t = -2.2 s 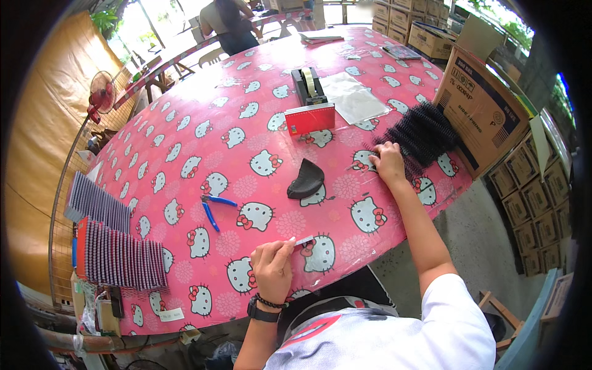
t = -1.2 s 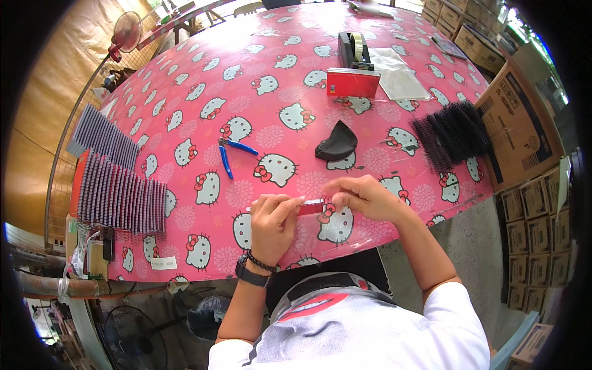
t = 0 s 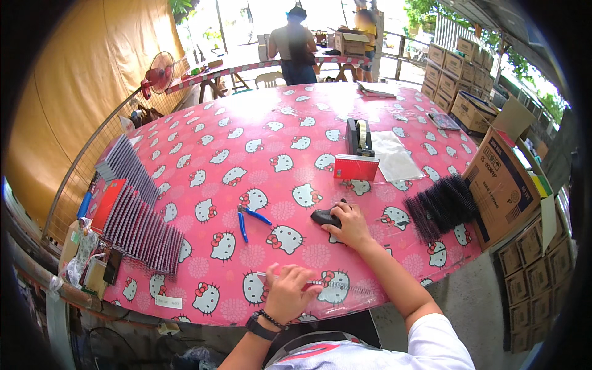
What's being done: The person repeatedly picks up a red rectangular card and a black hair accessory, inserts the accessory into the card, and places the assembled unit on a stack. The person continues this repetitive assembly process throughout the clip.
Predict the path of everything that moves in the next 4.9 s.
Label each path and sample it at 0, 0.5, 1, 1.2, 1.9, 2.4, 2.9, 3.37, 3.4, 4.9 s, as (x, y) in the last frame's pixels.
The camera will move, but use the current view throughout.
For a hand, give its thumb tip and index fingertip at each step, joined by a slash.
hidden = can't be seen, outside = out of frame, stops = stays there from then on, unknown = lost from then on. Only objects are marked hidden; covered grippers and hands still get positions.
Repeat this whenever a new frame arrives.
black spiral binding coil: (344, 288) (350, 287) (338, 280) (336, 273) (342, 294) (328, 291) (315, 289) (311, 291) (310, 290) (296, 268)
black curved rubber pad: (328, 217) (327, 280) (330, 260) (328, 258) (331, 264) (319, 269) (317, 267) (301, 276) (295, 277) (313, 246)
left hand: (319, 288)/(310, 278) (302, 288)/(290, 280) (303, 284)/(290, 277) (301, 282)/(290, 273) (302, 292)/(289, 286) (299, 294)/(288, 286) (295, 291)/(271, 274) (297, 291)/(274, 276) (297, 290)/(274, 275) (295, 272)/(286, 268)
right hand: (323, 231)/(330, 216) (339, 279)/(324, 273) (347, 269)/(326, 262) (332, 283)/(327, 260) (340, 271)/(330, 266) (326, 275)/(321, 272) (323, 272)/(315, 272) (300, 269)/(299, 268) (298, 270)/(297, 267) (293, 272)/(299, 262)

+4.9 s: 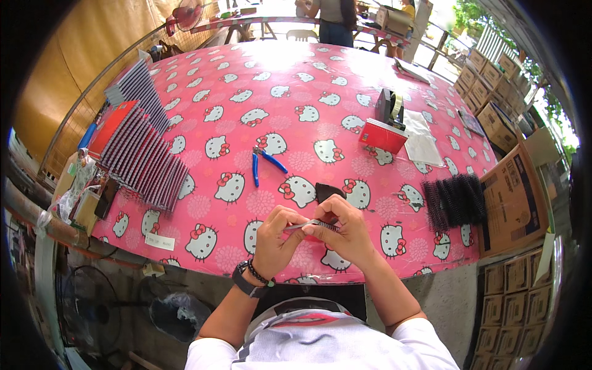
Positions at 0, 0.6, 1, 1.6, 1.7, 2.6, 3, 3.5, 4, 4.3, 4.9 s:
red notebook: (305, 225) (182, 157) (112, 124) stops
red notebook: (382, 138) (382, 138) (382, 138) (382, 138) (382, 138) (354, 189) (315, 235) (313, 234) (307, 231) (306, 231) (305, 236)
black spiral binding coil: (314, 223) (175, 134) (122, 126) (118, 130) stops
black spiral binding coil: hidden hidden hidden hidden hidden hidden hidden (440, 202) (352, 227) (347, 230) (351, 241)
left hand: (309, 227)/(301, 221) (149, 163)/(139, 154) (95, 141)/(82, 135) (125, 145)/(122, 124) (140, 161)/(137, 142) (295, 216)/(292, 195) (303, 237)/(311, 228) (300, 240)/(315, 230) (306, 237)/(315, 226) (306, 238)/(315, 228) (318, 245)/(318, 233)
right hand: (308, 227)/(316, 217) (328, 215)/(343, 179) (346, 223)/(350, 203) (368, 180)/(370, 173) (385, 159)/(393, 154) (369, 197)/(372, 196) (422, 192)/(426, 191) (440, 188)/(440, 188) (346, 233)/(345, 223) (343, 238)/(341, 229) (342, 243)/(334, 224)

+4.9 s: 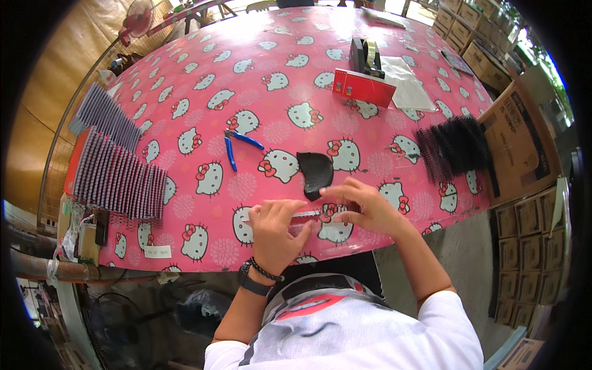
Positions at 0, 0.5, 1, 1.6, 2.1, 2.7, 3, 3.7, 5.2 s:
red notebook: (289, 217) (284, 222) (289, 228) (290, 221) (286, 219) (301, 213) (301, 213) (306, 215) (251, 197)
black spiral binding coil: (346, 209) (354, 217) (348, 215) (356, 230) (340, 224) (334, 211) (327, 211) (311, 208) (256, 182)
black curved rubber pad: (316, 172) (318, 174) (321, 179) (332, 212) (320, 200) (310, 202) (299, 190) (301, 173) (305, 176)
left hand: (311, 220)/(308, 207) (318, 226)/(313, 217) (315, 228)/(312, 218) (302, 225)/(295, 219) (296, 217)/(253, 188) (295, 218)/(272, 205) (295, 218)/(273, 204) (298, 220)/(277, 205) (204, 208)/(188, 196)
right hand: (337, 213)/(324, 194) (325, 194)/(310, 163) (323, 203)/(314, 174) (350, 212)/(333, 207) (332, 208)/(318, 203) (328, 190)/(312, 190) (311, 193)/(300, 192) (299, 191)/(300, 165) (285, 224)/(281, 168)

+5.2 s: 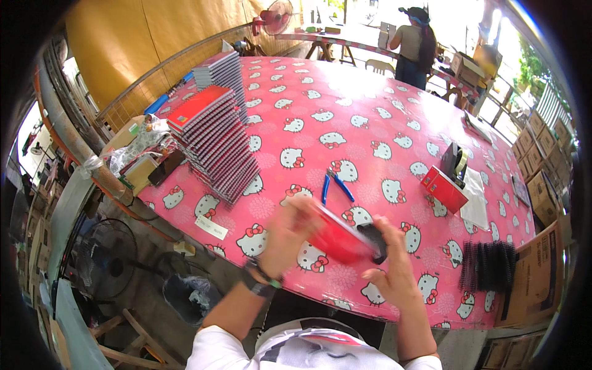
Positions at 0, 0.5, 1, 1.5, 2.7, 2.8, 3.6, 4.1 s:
red notebook: (338, 234) (199, 105) (207, 98) (224, 90) stops
red notebook: (447, 191) (447, 191) (447, 191) (452, 196) (356, 270) (356, 271) stops
black spiral binding coil: (344, 225) (207, 111) (215, 104) (235, 99) stops
left hand: (311, 223)/(304, 207) (202, 54)/(199, 56) (217, 117)/(204, 84) (218, 90)/(189, 50) (346, 273)/(360, 267) (346, 273)/(361, 267) (355, 275)/(363, 270) (351, 276)/(361, 271)
right hand: (362, 267)/(380, 226) (393, 261)/(397, 250) (406, 260)/(407, 257) (463, 205)/(473, 202) (385, 253)/(388, 247) (396, 242)/(399, 235) (431, 200)/(431, 195) (443, 201)/(448, 190)

